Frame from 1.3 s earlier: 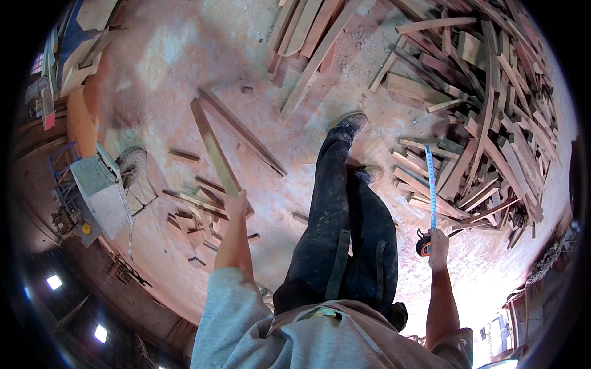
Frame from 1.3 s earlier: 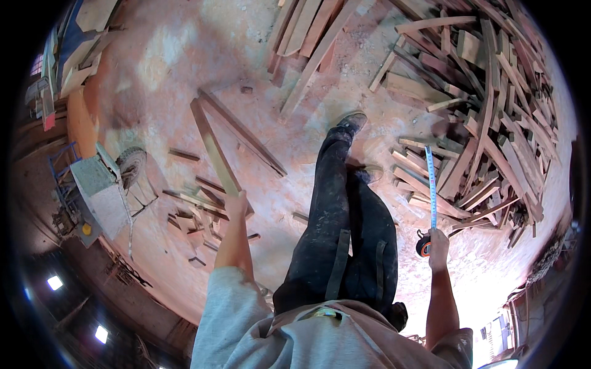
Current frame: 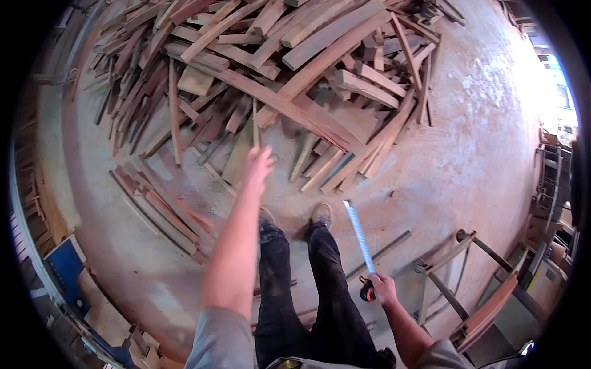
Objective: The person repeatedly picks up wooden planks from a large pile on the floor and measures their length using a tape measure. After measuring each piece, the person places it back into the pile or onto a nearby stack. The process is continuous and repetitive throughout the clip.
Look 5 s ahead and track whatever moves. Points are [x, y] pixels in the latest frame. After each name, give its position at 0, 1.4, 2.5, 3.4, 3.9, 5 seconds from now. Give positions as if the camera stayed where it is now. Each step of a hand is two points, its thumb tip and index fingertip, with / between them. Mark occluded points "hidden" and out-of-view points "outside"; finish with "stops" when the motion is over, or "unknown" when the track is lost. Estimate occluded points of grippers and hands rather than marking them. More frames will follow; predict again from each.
black and orange tape measure: [368, 291] [382, 277] [371, 261] [375, 258] [402, 256] [252, 232]
long reddish wooden plank: [263, 94] [196, 207] [216, 298] [258, 335] [268, 320] [264, 301]
left hand: [268, 146]/[263, 148] [228, 312]/[222, 310] [276, 356]/[276, 352] [278, 348]/[284, 345] [296, 326]/[305, 328] [285, 318]/[287, 324]
right hand: [373, 276]/[370, 281] [382, 262]/[379, 268] [363, 244]/[364, 251] [362, 245]/[365, 247] [391, 240]/[392, 243] [234, 228]/[242, 226]

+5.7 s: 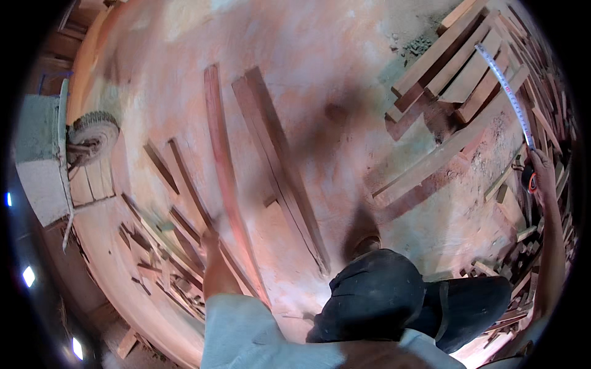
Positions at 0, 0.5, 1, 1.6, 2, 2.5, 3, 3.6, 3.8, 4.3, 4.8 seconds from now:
black and orange tape measure: [530, 178] [508, 186] [510, 229] [493, 261] [491, 271] [509, 307] [540, 285] [525, 302] [524, 294] [514, 285] [506, 279]
flat tan wooden slat: [199, 208] [210, 171] [216, 144] [238, 135] [238, 85] hidden hidden hidden hidden hidden hidden
long reddish wooden plank: [227, 180] [227, 180] [238, 166] [252, 135] [257, 89] hidden hidden hidden hidden [511, 180] [511, 180]
dark gray-brown wooden plank: [517, 187] [517, 187] [517, 187] [517, 187] [517, 187] [517, 187] [517, 187] [517, 187] [518, 200] [515, 191] [542, 183]
left hand: [217, 230]/[202, 235] [218, 191]/[207, 184] [236, 135]/[215, 125] [270, 155]/[256, 142] [288, 47]/[273, 28] [485, 184]/[490, 171] [526, 193]/[530, 177] [503, 175]/[508, 163] [504, 181]/[507, 170] [489, 186]/[481, 173] [523, 169]/[511, 189]
right hand: [532, 151]/[529, 160] [512, 160]/[508, 167] [519, 207]/[514, 214] [505, 237]/[498, 241] [499, 245]/[489, 251] [524, 281]/[515, 286] [551, 266]/[549, 265] [532, 288]/[528, 288] [531, 281]/[528, 281] [521, 271]/[516, 273] [514, 265]/[509, 269]

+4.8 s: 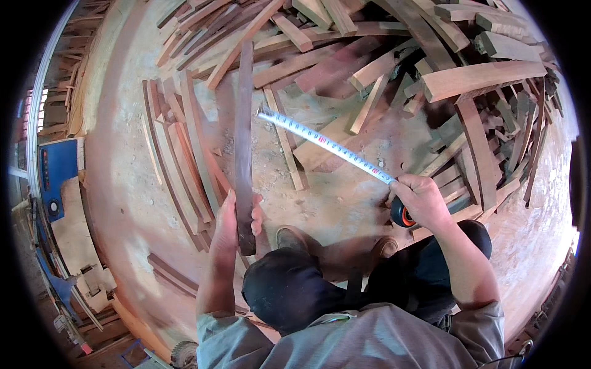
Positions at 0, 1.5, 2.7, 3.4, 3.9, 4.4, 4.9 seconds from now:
black and orange tape measure: [403, 213] [395, 195] [402, 194] [373, 177] [349, 172] [351, 189] [380, 265]
dark gray-brown wooden plank: [244, 148] [259, 128] [243, 115] [185, 274] [240, 342] hidden hidden
left hand: [229, 188]/[257, 199] [223, 182]/[259, 203] [235, 195]/[216, 183] [203, 282]/[214, 268] [264, 336]/[266, 335] [238, 315]/[223, 324] [344, 129]/[333, 111]
right hand: [394, 186]/[397, 196] [387, 174]/[391, 175] [393, 168]/[397, 173] [358, 159]/[360, 163] [325, 159]/[332, 160] [332, 176]/[331, 169] [364, 240]/[367, 237]

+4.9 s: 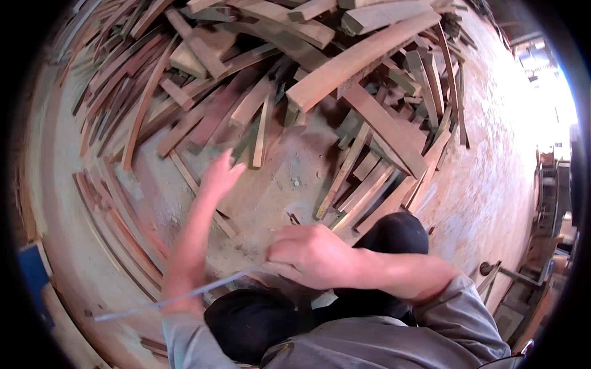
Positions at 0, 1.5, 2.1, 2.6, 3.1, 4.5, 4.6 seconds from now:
black and orange tape measure: [300, 281] [309, 232] [296, 212] [291, 209] [286, 213] [281, 209] [281, 209]
brown plank with pale yellow edge: [263, 127] [179, 204] [164, 202] [163, 207] [161, 207] [132, 235] [131, 235]
left hand: [243, 166]/[230, 152] [194, 293]/[193, 285] [179, 295]/[188, 287] [169, 296]/[189, 289] [163, 297]/[192, 289] [144, 287]/[160, 279] [142, 286]/[158, 278]
right hand: [273, 265]/[276, 261] [293, 217]/[294, 213] [282, 198]/[285, 195] [277, 194]/[281, 192] [271, 199]/[275, 197] [266, 187]/[272, 196] [266, 187]/[272, 196]

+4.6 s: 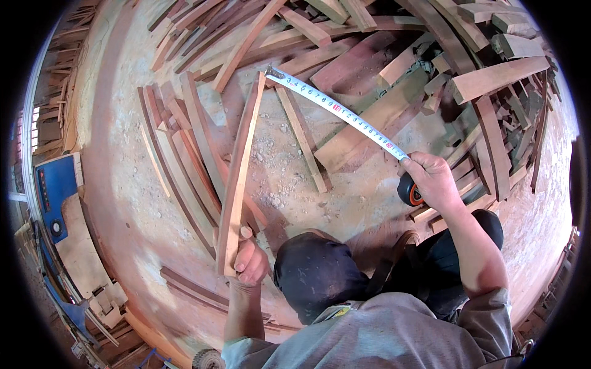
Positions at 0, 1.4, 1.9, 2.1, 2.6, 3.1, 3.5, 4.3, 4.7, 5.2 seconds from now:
black and orange tape measure: [410, 189] [417, 187] [422, 186] [423, 188] [429, 192] [431, 193] [428, 190] [422, 281] hidden [498, 319]
brown plank with pale yellow edge: [239, 171] [267, 131] [265, 136] [262, 137] [260, 147] [255, 145] [255, 124] [137, 144] hidden hidden
left hand: [215, 230]/[249, 227] [265, 170]/[279, 168] [273, 212]/[261, 207] [262, 204]/[264, 204] [246, 193]/[270, 188] [253, 215]/[269, 204] [252, 213]/[275, 199] [170, 328]/[187, 321] unknown
right hand: [405, 162]/[403, 173] [414, 157]/[410, 169] [419, 157]/[415, 166] [422, 157]/[416, 166] [428, 162]/[421, 170] [430, 162]/[423, 171] [427, 159]/[422, 171] [425, 253]/[419, 258] unknown

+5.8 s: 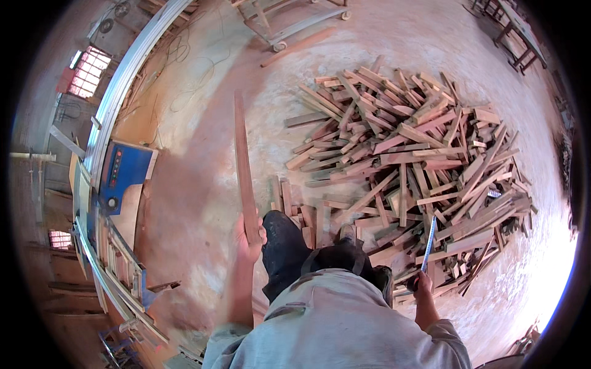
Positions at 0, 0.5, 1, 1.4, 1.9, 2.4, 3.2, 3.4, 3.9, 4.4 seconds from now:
black and orange tape measure: [413, 284] [358, 265] [307, 210] [290, 166] [271, 153] [247, 93] [229, 65] [238, 51] [197, 72] [177, 84]
brown plank with pale yellow edge: [244, 171] [188, 74] [183, 43] outside outside outside outside outside outside hidden
left hand: [238, 212]/[254, 211] [191, 120]/[193, 119] [172, 86]/[176, 86] [203, 15]/[206, 15] outside outside outside outside [277, 25]/[287, 25] [275, 45]/[281, 48]
right hand: [420, 272]/[417, 273] [369, 254]/[366, 257] [316, 199]/[314, 202] [300, 158]/[299, 162] [282, 148]/[280, 154] [264, 90]/[257, 90] [239, 66]/[232, 64] [244, 54]/[237, 51] [199, 77]/[201, 76] [175, 94]/[178, 91]

